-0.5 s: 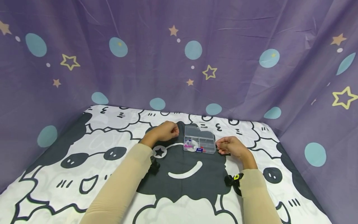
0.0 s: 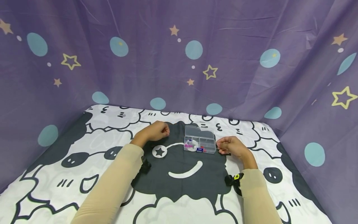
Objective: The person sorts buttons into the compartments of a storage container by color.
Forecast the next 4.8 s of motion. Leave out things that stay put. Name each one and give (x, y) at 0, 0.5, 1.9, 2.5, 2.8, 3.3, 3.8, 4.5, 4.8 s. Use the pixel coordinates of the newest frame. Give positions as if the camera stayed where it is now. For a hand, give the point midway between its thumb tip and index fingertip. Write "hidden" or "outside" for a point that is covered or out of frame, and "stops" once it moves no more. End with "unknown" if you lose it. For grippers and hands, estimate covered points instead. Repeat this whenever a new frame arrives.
black button: hidden hidden (144, 138) (146, 137) (150, 136) (161, 135) (169, 134) (181, 135) (186, 135)
left hand: (164, 134) (152, 135) (137, 139) (141, 136) (145, 136) (156, 135) (164, 134) (176, 134) (181, 134)

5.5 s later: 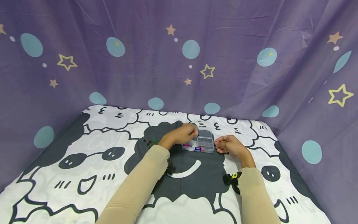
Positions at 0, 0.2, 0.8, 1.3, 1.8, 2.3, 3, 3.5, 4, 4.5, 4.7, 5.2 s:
left hand: (192, 135) (195, 135) (197, 136) (191, 135) (180, 133) (166, 133) (145, 136) (140, 140) stops

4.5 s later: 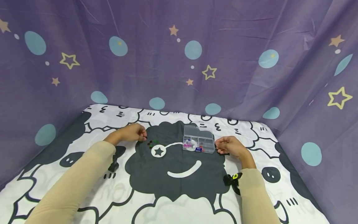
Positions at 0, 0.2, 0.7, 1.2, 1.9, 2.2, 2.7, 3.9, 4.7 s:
black button: (145, 139) (146, 139) (148, 138) (148, 138) (153, 136) (158, 133) (170, 133) (197, 136) (201, 138)
left hand: (141, 139) (141, 138) (142, 138) (142, 138) (148, 136) (153, 133) (166, 133) (192, 137) (197, 138)

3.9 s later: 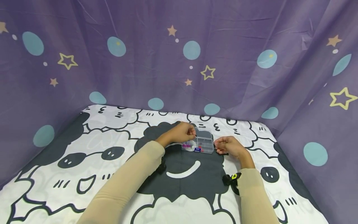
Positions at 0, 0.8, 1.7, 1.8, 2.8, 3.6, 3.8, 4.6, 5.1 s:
black button: (150, 142) (150, 142) hidden hidden hidden (150, 142) (151, 142) (151, 140) (156, 138)
left hand: (191, 137) (196, 138) (188, 135) (186, 134) (156, 134) (144, 142) (145, 142) (146, 139) (152, 138)

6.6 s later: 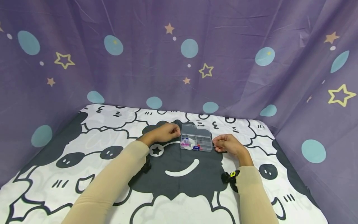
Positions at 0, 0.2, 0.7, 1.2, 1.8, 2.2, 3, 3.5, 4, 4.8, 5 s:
black button: (180, 135) (183, 135) (190, 136) (193, 136) (197, 136) (198, 137) hidden hidden hidden hidden hidden
left hand: (176, 135) (179, 135) (186, 136) (188, 136) (192, 136) (193, 136) (184, 135) (170, 132) (153, 136) (141, 143) (140, 144)

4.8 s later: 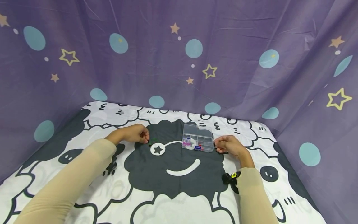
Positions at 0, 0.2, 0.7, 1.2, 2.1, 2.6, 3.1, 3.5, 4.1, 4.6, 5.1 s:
black button: (148, 142) (148, 142) (147, 142) (147, 140) (156, 135) (165, 133) (175, 132) (181, 132) (192, 134) (198, 135) (201, 136)
left hand: (143, 142) (143, 142) (141, 143) (141, 141) (151, 136) (159, 134) (169, 133) (176, 133) (187, 135) (193, 136) (195, 137)

